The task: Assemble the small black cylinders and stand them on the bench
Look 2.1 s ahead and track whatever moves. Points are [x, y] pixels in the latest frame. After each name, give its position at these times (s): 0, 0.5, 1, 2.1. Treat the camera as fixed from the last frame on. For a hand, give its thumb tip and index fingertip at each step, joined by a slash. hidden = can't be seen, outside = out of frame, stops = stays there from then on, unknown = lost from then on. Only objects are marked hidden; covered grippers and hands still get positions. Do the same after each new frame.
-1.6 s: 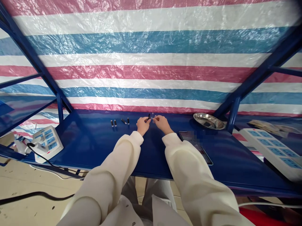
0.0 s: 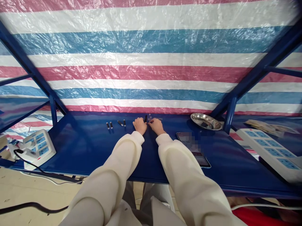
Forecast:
thin black part: [119, 122] hidden hidden [122, 133]
left hand: [146, 123]/[144, 120] [122, 125]/[124, 122] [120, 129]/[122, 122] [120, 133]/[124, 129]
right hand: [149, 123]/[150, 122] [139, 127]/[139, 128] [134, 133]/[133, 135] [134, 133]/[134, 135]

